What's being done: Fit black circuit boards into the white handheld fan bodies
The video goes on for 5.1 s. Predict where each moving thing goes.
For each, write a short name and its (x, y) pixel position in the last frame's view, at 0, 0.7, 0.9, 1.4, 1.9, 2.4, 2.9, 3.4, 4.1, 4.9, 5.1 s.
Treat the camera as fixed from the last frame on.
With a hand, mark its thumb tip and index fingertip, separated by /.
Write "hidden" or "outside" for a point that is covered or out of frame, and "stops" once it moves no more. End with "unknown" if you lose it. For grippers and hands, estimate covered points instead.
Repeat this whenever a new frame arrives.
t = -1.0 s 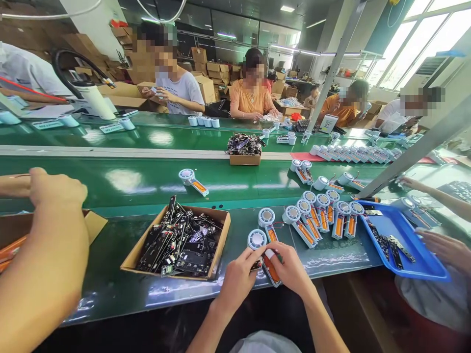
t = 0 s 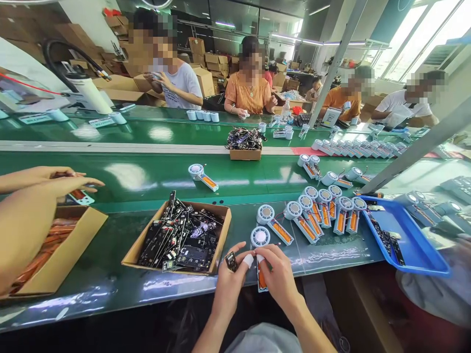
black circuit board: (243, 266) (235, 267) (237, 262) (243, 264) (247, 257) (249, 257) (249, 258) (248, 260) (245, 256) (241, 268) (245, 262)
right hand: (265, 257)/(252, 253) (264, 253)/(254, 256) (262, 253)/(253, 255) (261, 253)/(251, 254) (261, 254)/(252, 259) (259, 254)/(250, 254) (260, 254)/(252, 257) (271, 248)/(263, 246) (257, 257)/(245, 251) (255, 255)/(250, 262) (255, 255)/(249, 262)

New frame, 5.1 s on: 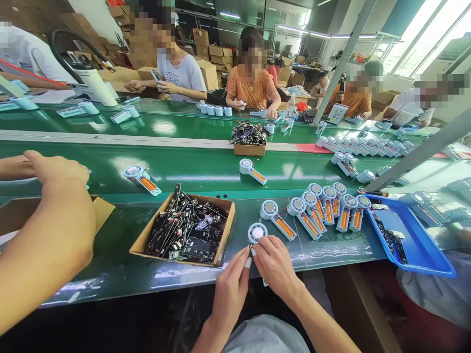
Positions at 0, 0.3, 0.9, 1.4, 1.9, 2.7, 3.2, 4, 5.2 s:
white handheld fan body: (259, 245) (260, 252) (262, 253) (263, 255) (259, 248) (260, 256) (258, 252) (251, 246) (255, 247)
black circuit board: (248, 255) (241, 263) (242, 259) (243, 261) (242, 263) (248, 255) (271, 281) (275, 254) (267, 256)
left hand: (244, 262)/(252, 250) (245, 258)/(253, 250) (242, 258)/(246, 243) (236, 271)/(256, 257) (242, 265)/(248, 253) (246, 259)/(257, 252) (255, 258)/(253, 251) (254, 251)/(252, 241) (253, 250)/(255, 245)
right hand: (258, 249)/(252, 255) (260, 247)/(250, 249) (274, 256)/(260, 253) (264, 245)/(261, 242) (261, 251)/(250, 251) (255, 249)/(249, 252) (259, 253)/(259, 257) (274, 256)/(267, 251) (265, 258)/(261, 266)

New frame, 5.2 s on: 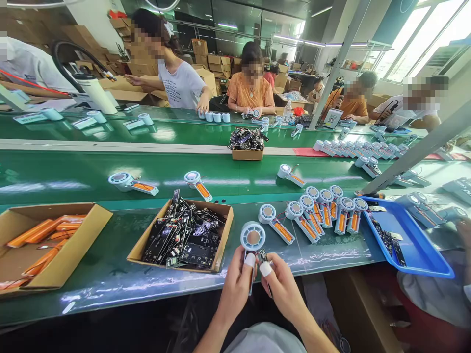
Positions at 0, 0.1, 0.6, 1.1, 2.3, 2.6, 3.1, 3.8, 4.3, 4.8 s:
white handheld fan body: (252, 251) (248, 251) (251, 249) (247, 240) (255, 229) stops
white handheld fan body: (275, 224) (275, 224) (275, 224) (275, 224) (279, 236) (278, 237) (280, 243) (275, 250) stops
black circuit board: (263, 260) (264, 269) (258, 260) (253, 244) (242, 241) stops
black circuit board: hidden hidden hidden hidden (233, 228) (275, 251) (249, 260) (258, 253) (254, 254) (253, 264)
left hand: (250, 255)/(253, 250) (249, 253)/(253, 253) (247, 254)/(250, 242) (250, 251)/(255, 245) (242, 238)/(231, 224) (277, 260)/(269, 236) (256, 259)/(256, 264) (270, 251)/(268, 261) (267, 255)/(265, 262) (259, 261)/(262, 268)
right hand: (262, 262)/(259, 271) (262, 271)/(260, 260) (264, 276)/(266, 250) (261, 268)/(257, 239) (286, 244)/(282, 244) (284, 241)/(277, 240) (283, 245)/(275, 245) (275, 258)/(265, 254) (272, 260)/(264, 262) (275, 258)/(264, 258)

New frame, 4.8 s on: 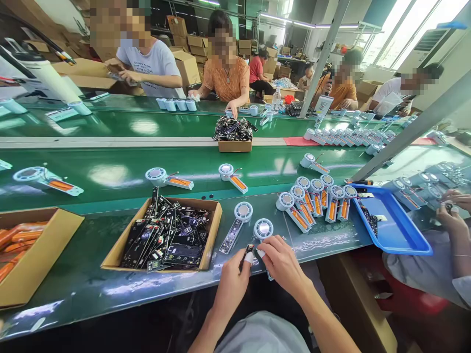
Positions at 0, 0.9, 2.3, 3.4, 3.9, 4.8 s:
white handheld fan body: (265, 241) (266, 248) (266, 248) (264, 246) (265, 247) (266, 251)
black circuit board: (244, 258) (254, 252) (252, 248) (247, 252) (246, 254) (243, 258)
left hand: (250, 255)/(254, 261) (249, 254)/(254, 263) (245, 259)/(254, 252) (251, 254)/(258, 253) (246, 256)/(249, 241) (249, 257)/(258, 250)

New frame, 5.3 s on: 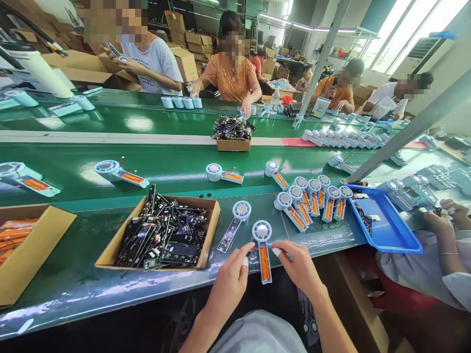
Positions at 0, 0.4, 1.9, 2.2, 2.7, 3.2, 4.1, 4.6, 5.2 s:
white handheld fan body: (263, 250) (265, 251) (264, 249) (264, 250) (265, 252) (261, 247) (260, 251) (256, 244) (260, 232)
black circuit board: (246, 257) (245, 256) (248, 256) (244, 256) (279, 273) (276, 271) (265, 259) (265, 259) (265, 243)
left hand: (242, 261)/(255, 244) (241, 266)/(260, 252) (246, 257)/(259, 249) (248, 254)/(260, 247) (267, 256)/(267, 253) (265, 258)/(262, 241) (257, 247)/(261, 247) (257, 248)/(258, 244) (260, 244)/(262, 237)
right hand: (279, 251)/(269, 250) (260, 245)/(257, 243) (263, 247)/(251, 248) (261, 245)/(252, 245) (263, 253)/(263, 256) (275, 243)/(273, 246) (259, 262)/(271, 282) (267, 267)/(266, 250) (273, 262)/(268, 234)

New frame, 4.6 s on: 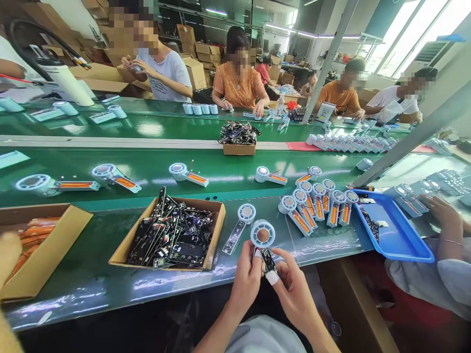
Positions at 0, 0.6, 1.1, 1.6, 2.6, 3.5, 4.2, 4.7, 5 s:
white handheld fan body: (239, 227) (239, 227) (236, 228) (246, 164) (268, 166) stops
white handheld fan body: (260, 247) (264, 236) (259, 222) (256, 160) (276, 163) stops
black circuit board: (234, 237) (234, 237) (243, 197) (249, 169) (272, 172) stops
black circuit board: (269, 263) (269, 247) (263, 228) (258, 164) (278, 169) stops
white handheld fan body: (116, 177) (116, 177) (116, 177) (116, 177) hidden (253, 230) (246, 229) (242, 226) (243, 245)
white handheld fan body: (188, 175) (188, 175) (188, 175) (188, 175) hidden (268, 222) (260, 218) (258, 216) (261, 220)
black circuit board: hidden hidden hidden hidden hidden hidden hidden (205, 235) (240, 256)
left hand: (261, 251)/(262, 247) (264, 247)/(266, 240) (246, 235)/(255, 238) (245, 252)/(250, 237) (242, 243)/(247, 233) unknown
right hand: (271, 270)/(270, 253) (277, 266)/(272, 237) (254, 244)/(256, 237) (248, 172)/(254, 168) unknown

